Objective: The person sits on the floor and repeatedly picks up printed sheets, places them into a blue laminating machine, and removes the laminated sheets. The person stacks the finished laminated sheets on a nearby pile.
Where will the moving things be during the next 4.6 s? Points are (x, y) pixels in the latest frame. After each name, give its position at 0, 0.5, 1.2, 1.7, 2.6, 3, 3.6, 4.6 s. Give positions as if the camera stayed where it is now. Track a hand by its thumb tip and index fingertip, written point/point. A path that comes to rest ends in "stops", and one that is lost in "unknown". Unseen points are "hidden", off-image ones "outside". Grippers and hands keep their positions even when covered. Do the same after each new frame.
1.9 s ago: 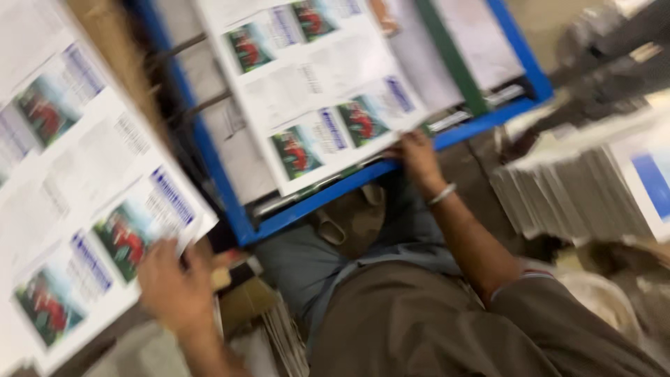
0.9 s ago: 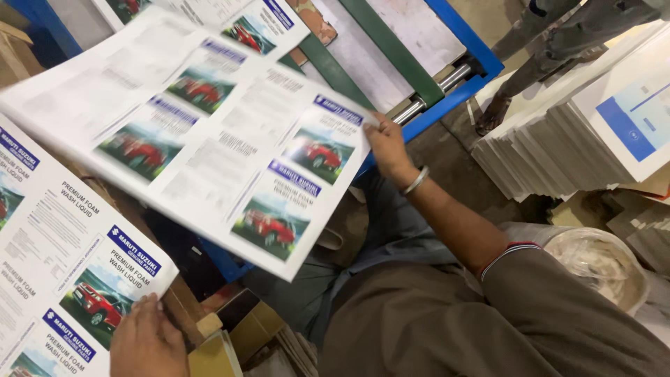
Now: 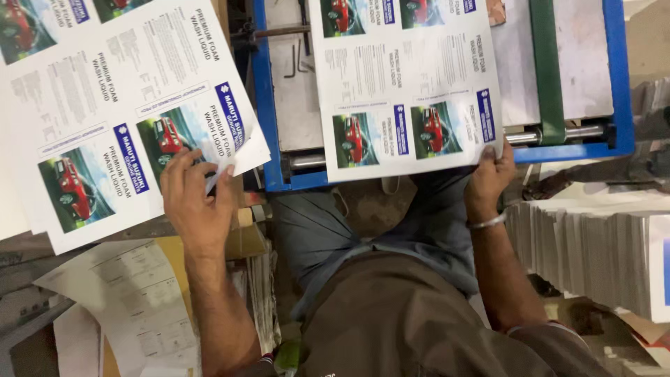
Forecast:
printed car label sheet: (406, 68) (404, 43) hidden hidden hidden hidden hidden hidden
printed car label sheet: (115, 105) (89, 141) (413, 68) (409, 110) (312, 108) (312, 108) hidden hidden
printed car label sheet: hidden (211, 112) (211, 112) (124, 119) (208, 138) (366, 87) (426, 104) (400, 2)
printed car label sheet: hidden hidden hidden hidden (45, 189) (45, 189) (125, 110) (144, 55)
left hand: (227, 171)/(211, 167) (160, 165)/(156, 156) (243, 190)/(231, 161) (223, 180)/(221, 158) (303, 177)/(300, 163) outside (230, 164)/(222, 165) (204, 186)/(187, 173)
right hand: (488, 146)/(493, 132) (430, 144)/(420, 136) (492, 128)/(501, 124) (479, 188)/(483, 175) (378, 182)/(367, 151) (463, 132)/(464, 117) (495, 182)/(500, 167) (443, 152)/(438, 140)

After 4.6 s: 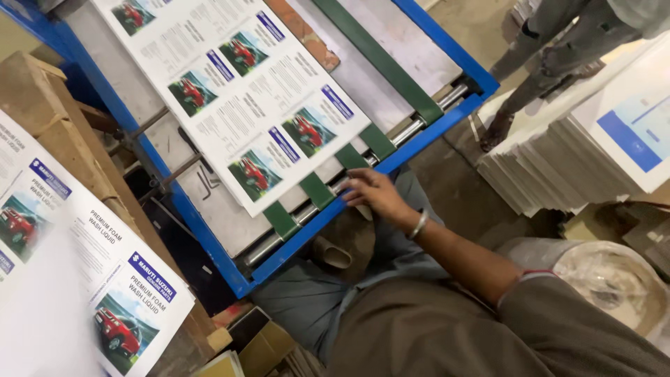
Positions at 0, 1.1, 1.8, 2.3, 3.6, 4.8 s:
printed car label sheet: (52, 272) (309, 134) (282, 128) (237, 81) hidden hidden
printed car label sheet: hidden (39, 303) (32, 315) (40, 309) (306, 129) (237, 63)
printed car label sheet: hidden hidden hidden (99, 276) (19, 344) (158, 197)
left hand: (164, 342)/(143, 341) (173, 332)/(163, 333) (184, 332)/(159, 325) (180, 314)/(161, 305) (139, 341)/(119, 343) (277, 277)/(245, 253)
right hand: (355, 181)/(349, 172) (406, 160)/(402, 154) (370, 148)/(369, 140) (308, 215)/(295, 200) (392, 166)/(389, 153) (297, 193)/(289, 191)

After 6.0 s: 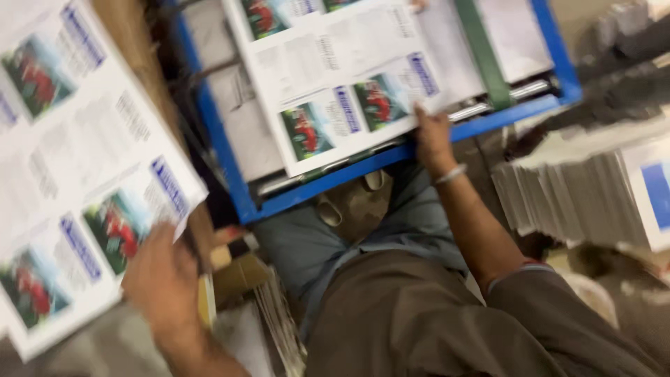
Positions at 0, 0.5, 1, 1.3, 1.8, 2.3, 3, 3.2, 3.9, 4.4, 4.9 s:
printed car label sheet: (330, 58) outside outside hidden hidden hidden hidden hidden hidden hidden hidden
printed car label sheet: (68, 168) (193, 125) (294, 85) (358, 62) (318, 89) (257, 103) (257, 103) hidden hidden hidden hidden
printed car label sheet: hidden hidden (117, 130) (78, 157) (69, 191) (73, 205) (341, 84) (381, 71) (357, 85) (335, 66) (335, 66)
printed car label sheet: hidden hidden hidden hidden hidden hidden (88, 229) (88, 217) (71, 181) (98, 214) (276, 127)
left hand: (178, 245)/(169, 226) (233, 196)/(240, 194) (146, 218)/(131, 214) (170, 223)/(162, 218) (183, 212)/(169, 203) (169, 212)/(159, 196) (213, 183)/(183, 168) (194, 189)/(182, 182) (182, 214)/(172, 201) (200, 208)/(196, 192) (244, 209)/(213, 189)
right hand: (418, 107)/(415, 101) (268, 218)/(258, 173) (403, 126)/(399, 120) (450, 120)/(450, 109) (431, 142)/(433, 128) (405, 111)/(399, 106) (424, 94)/(425, 80) (463, 100)/(465, 87) (445, 138)/(444, 126) (370, 155)/(360, 144) (398, 112)/(397, 96)

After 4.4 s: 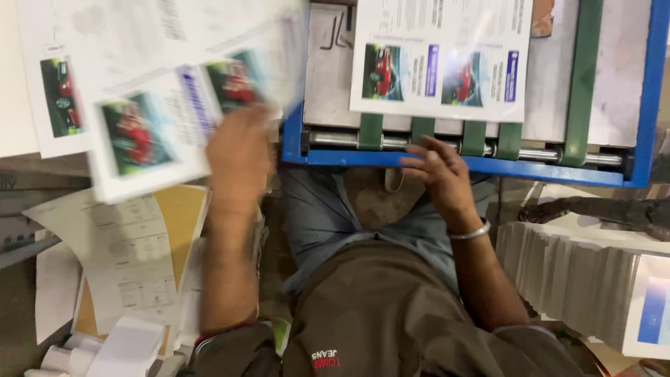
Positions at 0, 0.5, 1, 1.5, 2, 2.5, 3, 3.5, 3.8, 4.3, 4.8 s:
printed car label sheet: (183, 89) (380, 86) (459, 92) (478, 73) outside outside hidden hidden hidden hidden hidden
printed car label sheet: (52, 84) (52, 84) (159, 48) (177, 14) (201, 27) (345, 53) (442, 51) (451, 97) (445, 72) (532, 5) (532, 5)
printed car label sheet: hidden hidden hidden hidden hidden hidden (185, 37) (155, 44) (148, 41) (197, 34) (357, 73)
left hand: (261, 132)/(267, 114) (300, 152)/(280, 118) (249, 126)/(251, 119) (252, 124)/(241, 109) (209, 130)/(204, 118) (356, 184)/(367, 155) (232, 145)/(231, 131) (241, 150)/(242, 129) (244, 146)/(237, 127) (258, 146)/(259, 135) (262, 148)/(248, 120)
right hand: (431, 156)/(423, 141) (475, 128)/(481, 111) (491, 179)/(500, 165) (478, 170)/(479, 160) (467, 175)/(460, 166) (359, 181)/(358, 148) (508, 137)/(504, 138) (501, 183)/(506, 174) (498, 147)/(502, 139) (411, 163)/(404, 142) (482, 135)/(481, 127)

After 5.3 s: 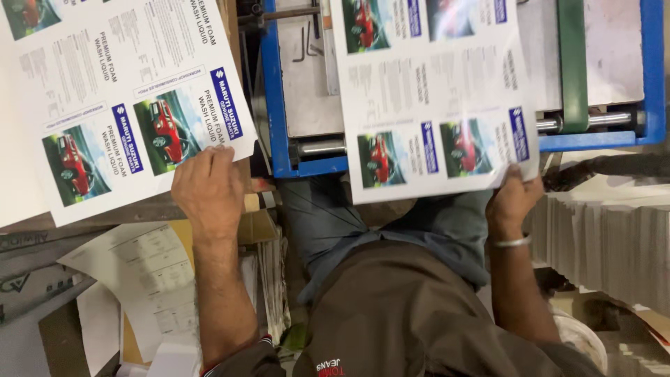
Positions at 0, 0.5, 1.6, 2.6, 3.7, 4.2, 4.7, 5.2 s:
printed car label sheet: (431, 89) (417, 70) (329, 20) hidden hidden hidden hidden hidden
printed car label sheet: (120, 89) (125, 85) (452, 58) (386, 52) outside hidden hidden hidden
printed car label sheet: hidden hidden (115, 104) (149, 73) (440, 38) (476, 79) (418, 67) (402, 47)
printed car label sheet: hidden hidden hidden hidden (180, 80) (146, 79) (111, 104) (71, 134)
left hand: (228, 162)/(230, 153) (232, 167)/(229, 152) (225, 153)/(227, 140) (218, 171)/(211, 162) (219, 163)/(217, 152) (209, 174)/(209, 164) (199, 166)/(187, 175) (156, 142)/(154, 136)
right hand: (512, 164)/(518, 150) (489, 143)/(491, 134) (501, 129)/(514, 116) (460, 142)/(452, 144) (500, 129)/(501, 114) (513, 173)/(520, 157) (503, 140)/(507, 125) (453, 140)/(446, 128)

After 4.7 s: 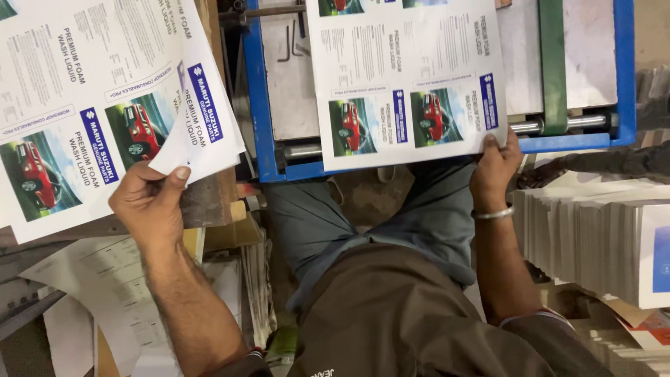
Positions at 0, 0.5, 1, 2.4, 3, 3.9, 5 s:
printed car label sheet: (408, 63) (395, 43) (395, 43) hidden hidden hidden hidden
printed car label sheet: (89, 99) (47, 132) (282, 122) (381, 52) (381, 52) hidden hidden
printed car label sheet: (209, 110) (209, 110) (209, 110) (144, 123) (378, 78) (410, 84) outside
printed car label sheet: hidden hidden hidden outside outside (105, 89) (378, 76)
left hand: (184, 164)/(172, 173) (139, 139)/(136, 133) (291, 175)/(266, 147) (240, 164)/(236, 156) outside (234, 157)/(227, 140) (229, 137)/(206, 110)
right hand: (488, 135)/(492, 120) (441, 136)/(433, 123) (438, 116)/(436, 98) (427, 149)/(416, 137) (469, 125)/(474, 107) (472, 165)/(477, 151) (478, 114)/(491, 104)

